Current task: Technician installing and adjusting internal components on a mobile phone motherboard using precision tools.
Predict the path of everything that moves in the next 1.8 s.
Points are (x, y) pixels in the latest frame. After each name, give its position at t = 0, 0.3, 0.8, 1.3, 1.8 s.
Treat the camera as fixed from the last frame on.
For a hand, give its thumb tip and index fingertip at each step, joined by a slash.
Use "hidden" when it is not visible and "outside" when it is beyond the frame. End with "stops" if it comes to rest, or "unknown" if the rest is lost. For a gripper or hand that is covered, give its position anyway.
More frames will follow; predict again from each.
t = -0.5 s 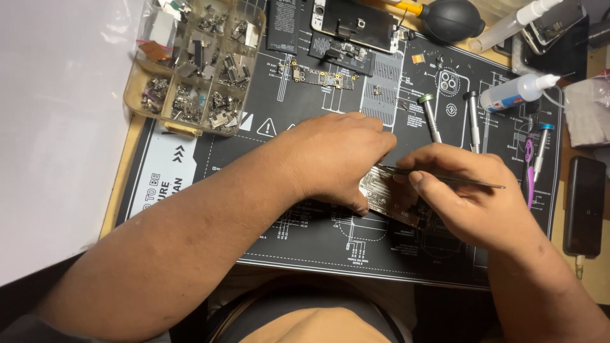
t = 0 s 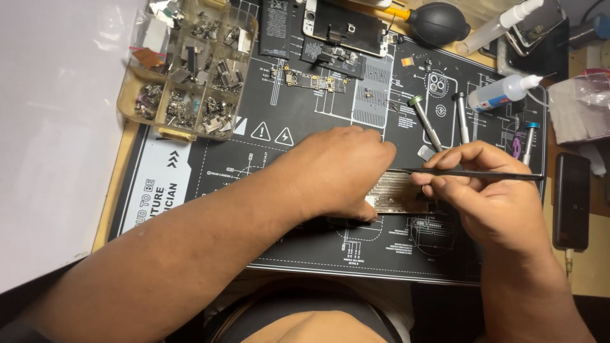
thin black pry tool: (469, 173) (456, 190) (461, 185) (466, 181) (455, 193)
opened metal phone housing: (397, 192) (394, 204) stops
left hand: (370, 221)/(372, 171) (357, 215)/(371, 172) (359, 212)/(370, 173) (357, 211)/(370, 174) (358, 219)/(369, 173)
right hand: (439, 183)/(444, 170) (432, 192)/(430, 186) (434, 188)/(426, 181) (435, 187)/(427, 181) (413, 200)/(414, 194)

